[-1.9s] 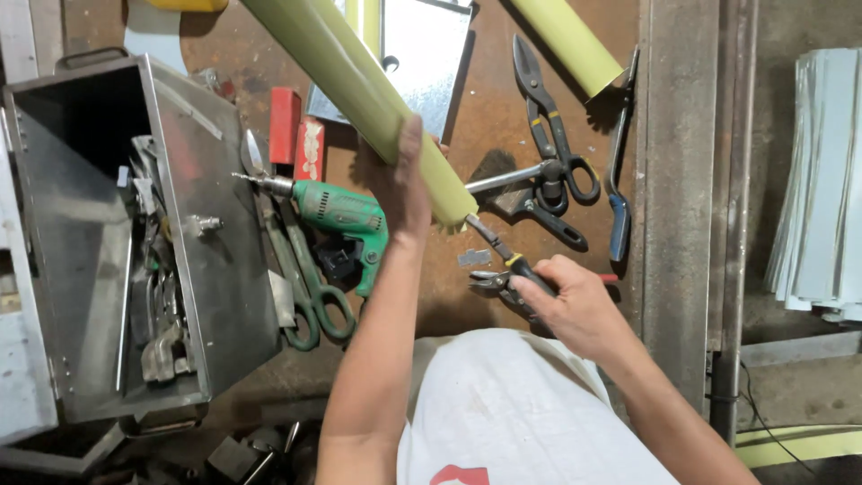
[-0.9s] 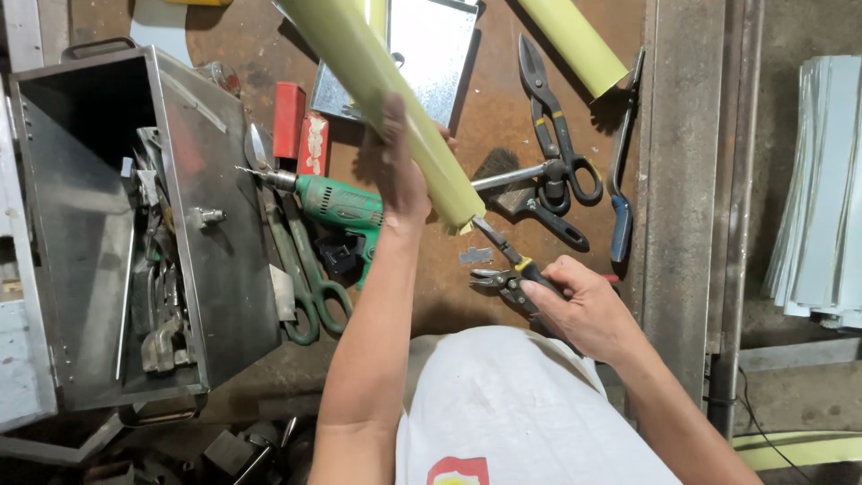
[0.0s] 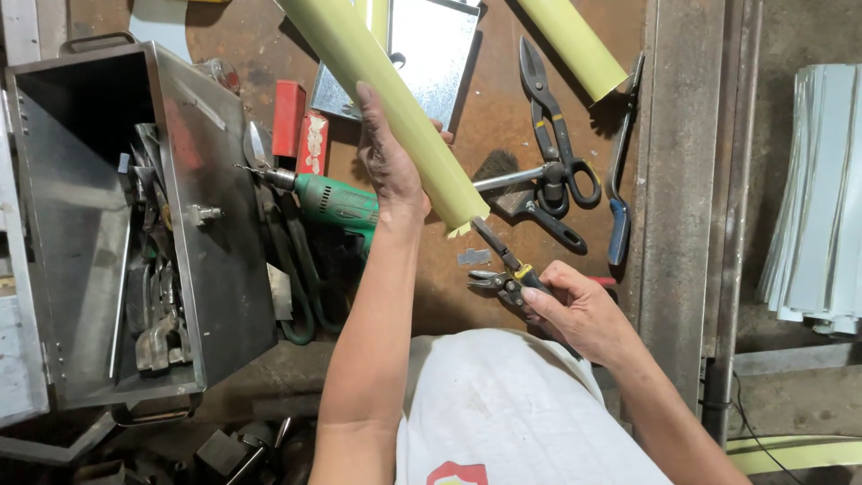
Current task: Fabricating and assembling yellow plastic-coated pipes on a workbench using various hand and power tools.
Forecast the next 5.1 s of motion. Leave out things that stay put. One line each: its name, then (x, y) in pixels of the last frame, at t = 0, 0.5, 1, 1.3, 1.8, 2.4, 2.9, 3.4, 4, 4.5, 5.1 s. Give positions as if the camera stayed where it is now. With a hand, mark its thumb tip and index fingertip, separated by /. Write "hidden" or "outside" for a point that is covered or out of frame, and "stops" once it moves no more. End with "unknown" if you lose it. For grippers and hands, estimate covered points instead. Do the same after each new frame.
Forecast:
yellow coated pipe with tabbed end: (358, 61) (405, 59) (375, 61) (375, 60) (375, 55) (376, 58) (381, 57) (374, 60) (384, 59) (364, 56) (394, 55)
left hand: (361, 93)/(407, 98) (414, 97)/(422, 90) (365, 86)/(417, 95) (389, 100)/(423, 105) (377, 89)/(415, 102) (375, 89)/(412, 98) (396, 102)/(402, 82) (373, 89)/(408, 99) (396, 101)/(379, 72) (367, 89)/(403, 90) (407, 92)/(414, 73)
right hand: (528, 294)/(537, 302) (527, 297)/(536, 307) (530, 299)/(536, 307) (526, 295)/(537, 307) (537, 302)/(541, 310) (534, 295)/(543, 303) (537, 303)/(539, 313) (535, 298)/(540, 307) (530, 304)/(538, 314) (534, 300)/(545, 306) (538, 308)/(545, 315)

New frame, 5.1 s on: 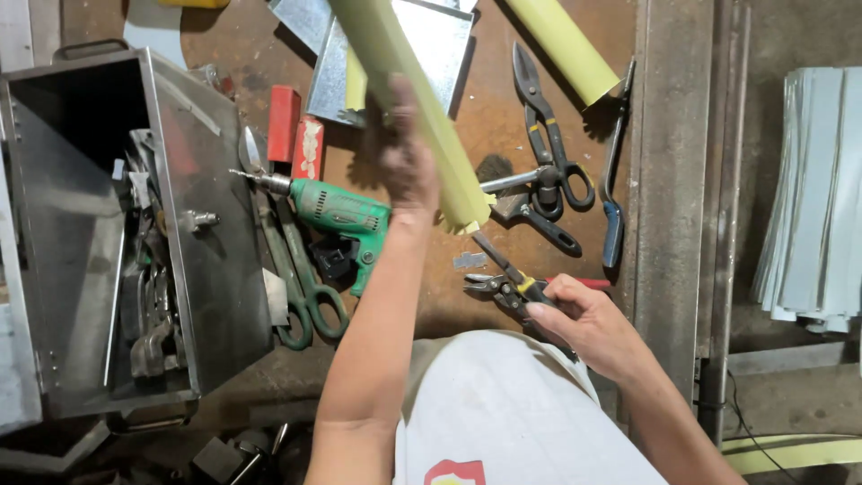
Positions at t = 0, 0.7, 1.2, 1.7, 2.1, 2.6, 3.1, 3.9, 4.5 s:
yellow coated pipe with tabbed end: (388, 61) (382, 67) (368, 64) (370, 66) (369, 67) (437, 61) (338, 58) (392, 86) (380, 78)
yellow and black pliers: (524, 284) (522, 273) (530, 283) (527, 276) (528, 276) (525, 274) (502, 243) stops
left hand: (401, 97)/(408, 78) (422, 107)/(405, 90) (380, 90)/(399, 91) (385, 98)/(425, 116) (384, 92)/(410, 97) (452, 110)/(441, 90) (356, 79)/(405, 103) (384, 74)/(422, 92) (375, 63)/(411, 71)
right hand: (533, 310)/(540, 316) (526, 298)/(537, 307) (538, 310)/(541, 313) (536, 303)/(538, 310) (535, 302)/(537, 307) (534, 297)/(532, 307) (497, 266)/(514, 261) (536, 204)/(544, 208) (535, 186)/(544, 189)

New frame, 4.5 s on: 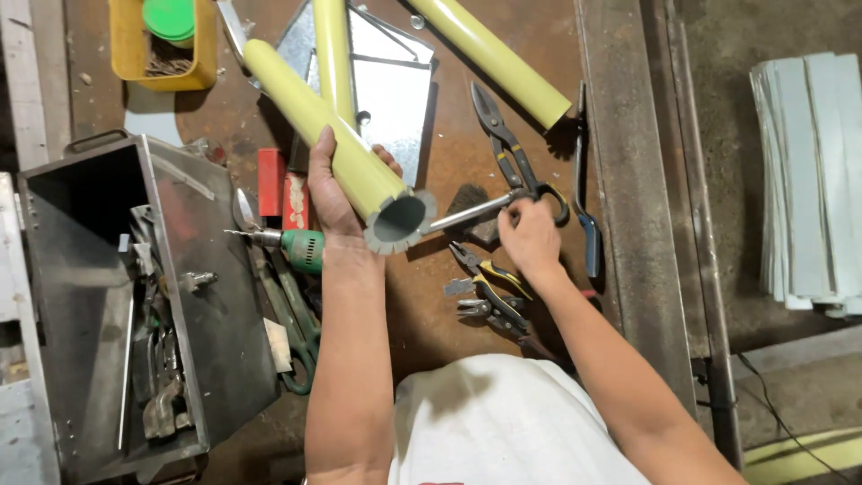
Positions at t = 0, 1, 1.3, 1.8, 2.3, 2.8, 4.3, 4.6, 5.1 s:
yellow coated pipe with tabbed end: (330, 141) (321, 155) (309, 149) (279, 146) (292, 144) (270, 155) (273, 143) (297, 146) (296, 139)
steel-handled hammer: (478, 212) (483, 273) (442, 295) stops
flat metal bar with blue handle: (582, 178) (582, 178) (583, 180) (569, 182) (533, 229) (438, 214) (417, 222) (405, 235) (413, 233)
left hand: (321, 130)/(358, 131) (325, 140)/(359, 147) (303, 135)/(353, 131) (258, 132)/(317, 107) (281, 119)/(334, 110) (270, 138)/(320, 126) (277, 123)/(330, 117) (293, 149)/(333, 124) (301, 120)/(335, 108)
right hand: (502, 213)/(512, 214) (479, 237)/(488, 242) (559, 224)/(580, 212) (571, 222)/(585, 205) (524, 300)/(526, 289) (461, 296)/(470, 265) (463, 296)/(467, 272) (461, 294)/(466, 273) (466, 286)/(472, 264)

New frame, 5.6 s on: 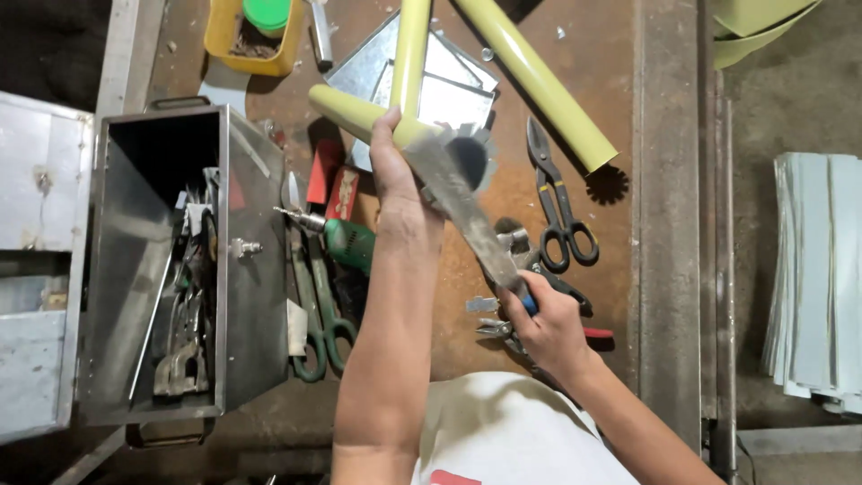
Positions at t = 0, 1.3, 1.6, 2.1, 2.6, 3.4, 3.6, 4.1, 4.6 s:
yellow coated pipe with tabbed end: (377, 125) (374, 124) (329, 83) (369, 103) (402, 129) (417, 130) (415, 131) stops
flat metal bar with blue handle: (474, 226) (510, 212) (554, 221) (600, 217) stops
left hand: (389, 109)/(426, 112) (382, 109)/(421, 116) (436, 133)/(433, 129) (475, 165)/(421, 144) (489, 160)/(451, 149) (477, 144)/(432, 148) (470, 138)/(419, 135) (468, 137)/(420, 137) (459, 134)/(410, 132)
right hand: (507, 291)/(514, 277) (518, 293)/(523, 280) (537, 268)/(544, 271) (525, 218)/(507, 224) (512, 224)/(499, 236) (511, 228)/(487, 245) (497, 245)/(487, 256) stops

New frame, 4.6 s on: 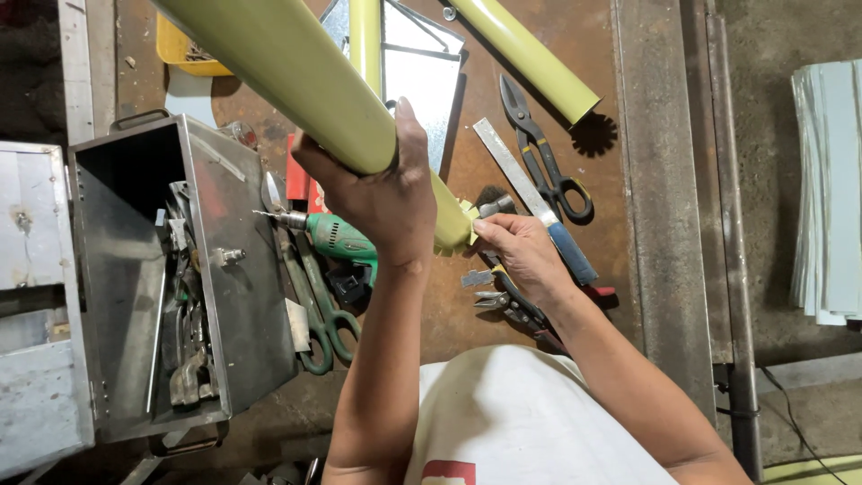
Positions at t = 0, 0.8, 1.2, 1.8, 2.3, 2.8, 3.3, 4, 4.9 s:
yellow coated pipe with tabbed end: (345, 119) (327, 121) (314, 120) (322, 118) (268, 153) (286, 148) (306, 139) (320, 151) (450, 137)
left hand: (399, 111)/(344, 117) (398, 111)/(360, 131) (372, 135)/(339, 130) (387, 142)/(339, 122) (329, 156)/(306, 146) (348, 147)/(296, 157) (371, 153)/(287, 129) (392, 159)/(342, 172) (479, 177)/(445, 177)
right hand: (478, 224)/(466, 233) (483, 219)/(472, 221) (472, 231)/(466, 238) (513, 200)/(491, 219) (510, 212)/(492, 225) (491, 226)/(481, 236) (498, 219)/(483, 228) (478, 242)/(470, 241) (466, 275)/(479, 242)

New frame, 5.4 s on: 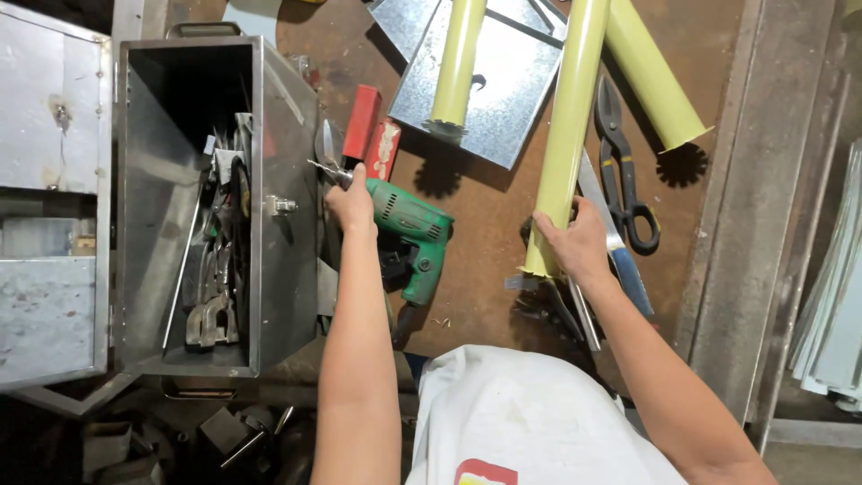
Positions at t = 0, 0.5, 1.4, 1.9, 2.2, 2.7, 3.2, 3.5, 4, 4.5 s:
yellow coated pipe with tabbed end: (574, 101) (522, 112) stops
green electric drill: (407, 220) (463, 224) (495, 253) (514, 254) (516, 253) (515, 268) (519, 270) (514, 278) (419, 378) (366, 399)
left hand: (359, 167)/(352, 184) (477, 217)/(446, 214) (494, 221)/(495, 213) (519, 220)/(506, 202) (517, 210)/(497, 183) (510, 178)/(514, 181) (493, 178)/(518, 198) (523, 210)/(534, 229) (334, 210)/(406, 225) (327, 232)/(371, 263)
right hand: (537, 216)/(566, 200) (472, 269)/(472, 212) (480, 294)/(509, 234) (495, 281)/(524, 243) (499, 282)/(526, 245) (501, 275)/(526, 239) (506, 268)/(527, 244) (510, 280)/(516, 252) (490, 375)/(468, 359) (550, 408)/(540, 367)

